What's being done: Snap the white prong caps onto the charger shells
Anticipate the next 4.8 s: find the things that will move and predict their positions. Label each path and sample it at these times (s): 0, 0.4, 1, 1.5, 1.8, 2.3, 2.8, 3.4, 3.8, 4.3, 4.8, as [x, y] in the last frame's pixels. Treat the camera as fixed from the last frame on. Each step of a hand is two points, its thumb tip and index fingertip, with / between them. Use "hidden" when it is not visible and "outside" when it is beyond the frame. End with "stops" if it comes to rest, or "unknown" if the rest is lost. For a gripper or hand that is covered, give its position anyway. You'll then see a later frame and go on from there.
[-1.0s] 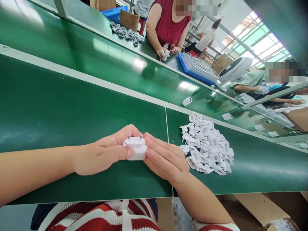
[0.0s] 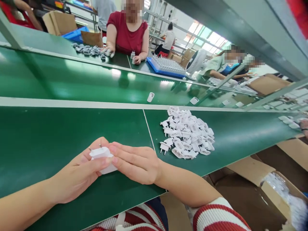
white charger with prong cap: [103, 160] [105, 112] [89, 81] [77, 83] [77, 83] [77, 83] [77, 83] hidden hidden hidden hidden
white charger shell: [151, 97] [151, 97] [151, 97] [133, 94] [132, 117] [118, 146] [115, 147] [115, 147] [118, 147] [118, 146] [117, 149]
white prong cap: hidden hidden [171, 117] [168, 110] [170, 115] [122, 141] [115, 144] stops
left hand: [109, 155]/[104, 159] [113, 120]/[108, 111] [108, 82]/[111, 97] [138, 98]/[133, 93] [138, 121]/[134, 116] [127, 149]/[125, 142] [126, 149]/[124, 144] [125, 148]/[125, 144] [122, 148]/[128, 145] [120, 147]/[128, 142] [119, 148]/[128, 145]
right hand: [115, 165]/[109, 162] [140, 124]/[150, 110] [163, 122]/[159, 116] [151, 116]/[149, 109] [151, 117]/[151, 110] [127, 140]/[121, 137] [124, 142]/[118, 140] [125, 140]/[120, 141] [129, 141]/[120, 140] [131, 141]/[119, 139] [129, 141]/[118, 140]

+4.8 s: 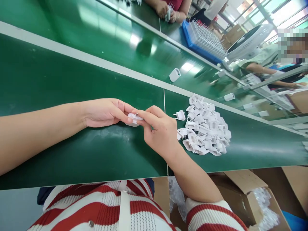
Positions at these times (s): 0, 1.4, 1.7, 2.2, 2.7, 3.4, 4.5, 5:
white charger shell: [133, 122] [113, 27] [119, 15] [119, 15] [119, 15] hidden hidden hidden
white prong cap: [135, 117] [113, 13] outside outside outside hidden hidden hidden
white charger shell: [175, 75] [175, 75] [175, 75] [160, 108] [140, 114] [136, 115] [105, 32] [114, 25]
white prong cap: hidden [179, 108] [188, 96] [180, 99] [146, 113] [142, 113] [101, 22] [110, 11]
white prong cap: hidden hidden hidden hidden hidden hidden [192, 137] [201, 136]
left hand: [134, 122]/[144, 122] [116, 39]/[90, 19] [154, 70]/[143, 52] [151, 112]/[149, 105] [144, 122]/[143, 117] [144, 121]/[141, 119] [112, 41]/[105, 33] [174, 70]/[173, 48]
right hand: [145, 118]/[133, 113] [172, 106]/[172, 105] [186, 89]/[175, 95] [174, 99]/[168, 100] [150, 114]/[144, 112] [148, 110]/[140, 116] [189, 138]/[210, 132] [199, 137]/[201, 132]

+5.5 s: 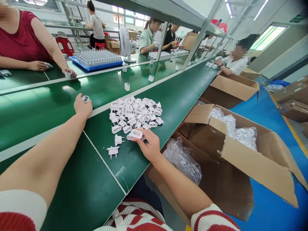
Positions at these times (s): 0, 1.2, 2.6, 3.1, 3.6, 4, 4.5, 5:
white charger shell: hidden [59, 173] [31, 195] [18, 204] [3, 202] outside hidden hidden
white prong cap: [135, 134] outside outside outside outside outside hidden hidden
white charger shell: [127, 87] [127, 87] [127, 87] [127, 87] [127, 87] [127, 87] [127, 87] [83, 128]
white prong cap: hidden hidden hidden hidden hidden hidden [100, 121] [73, 133]
right hand: [134, 138]/[133, 132] [42, 182]/[51, 167] [45, 176]/[41, 179] [44, 178]/[38, 184] [49, 172]/[40, 158] [106, 127]/[107, 120] [94, 128]/[97, 123] [69, 142]/[77, 125]

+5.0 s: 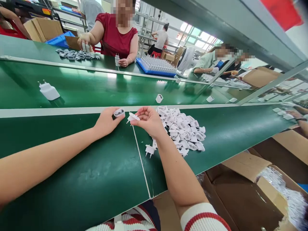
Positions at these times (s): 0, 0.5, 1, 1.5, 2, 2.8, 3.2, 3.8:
white charger shell: [119, 113] [104, 143] [99, 144] [94, 148] [90, 149] [92, 144] [87, 140] [76, 131]
white prong cap: [133, 117] [96, 133] [80, 142] [78, 147] [79, 149] [82, 144] [77, 139] [64, 124]
white prong cap: hidden hidden hidden hidden hidden [150, 125] [140, 122] [123, 134]
left hand: [124, 115]/[122, 111] [115, 148]/[114, 138] [113, 147]/[114, 142] [113, 148]/[114, 144] [113, 147]/[114, 144] [116, 143]/[113, 138] [112, 137]/[110, 130] [108, 136]/[108, 129]
right hand: [129, 123]/[137, 112] [118, 133]/[115, 122] [110, 134]/[111, 136] [111, 138]/[107, 137] [111, 139]/[108, 141] [143, 125]/[147, 120] [134, 124]/[139, 119] [117, 137]/[122, 130]

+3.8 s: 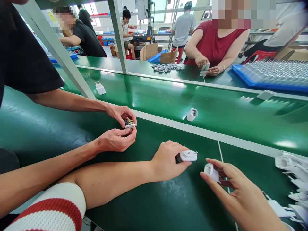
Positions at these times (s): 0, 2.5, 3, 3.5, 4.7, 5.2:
white charger shell: [183, 157] [124, 93] [124, 93] [124, 93] hidden hidden
white prong cap: [190, 155] [123, 88] [123, 88] [123, 88] hidden hidden
white charger shell: [192, 115] [179, 161] [178, 161] [177, 159] [177, 160] [180, 161]
white prong cap: [211, 172] hidden hidden hidden [195, 188] [202, 187]
left hand: [190, 163]/[191, 155] [179, 165]/[187, 156] [177, 163]/[179, 154] [176, 164]/[180, 158] [180, 166]/[185, 160] [181, 167]/[186, 161]

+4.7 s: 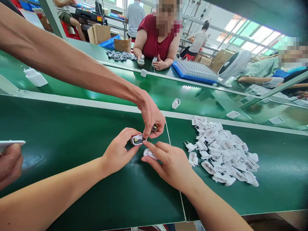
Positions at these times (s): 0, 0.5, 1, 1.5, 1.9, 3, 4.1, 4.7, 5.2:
white charger shell: [137, 139] [139, 139] [138, 140] [138, 143] [140, 144] [137, 143] [135, 146] stops
white prong cap: [150, 154] [154, 151] [155, 141] [154, 140] [155, 138] [144, 141] [140, 141] [140, 142] [143, 144]
white charger shell: [176, 103] [176, 103] [176, 103] [176, 103] [176, 103] [176, 103] [176, 103] [176, 103] [130, 88]
left hand: [139, 143]/[142, 136] [140, 143]/[142, 137] [140, 144]/[143, 138] [140, 146]/[143, 141] [141, 147]/[144, 141] [142, 148]/[142, 142] [144, 148]/[142, 144] [135, 150]/[141, 128] [119, 93]/[97, 82]
right hand: [145, 159]/[144, 143] [145, 156]/[149, 148] [153, 143]/[152, 141] [153, 141]/[153, 139] [158, 135]/[154, 137] [148, 141]/[143, 137] [147, 143]/[138, 143] [145, 143]/[136, 136] [145, 147]/[136, 138]

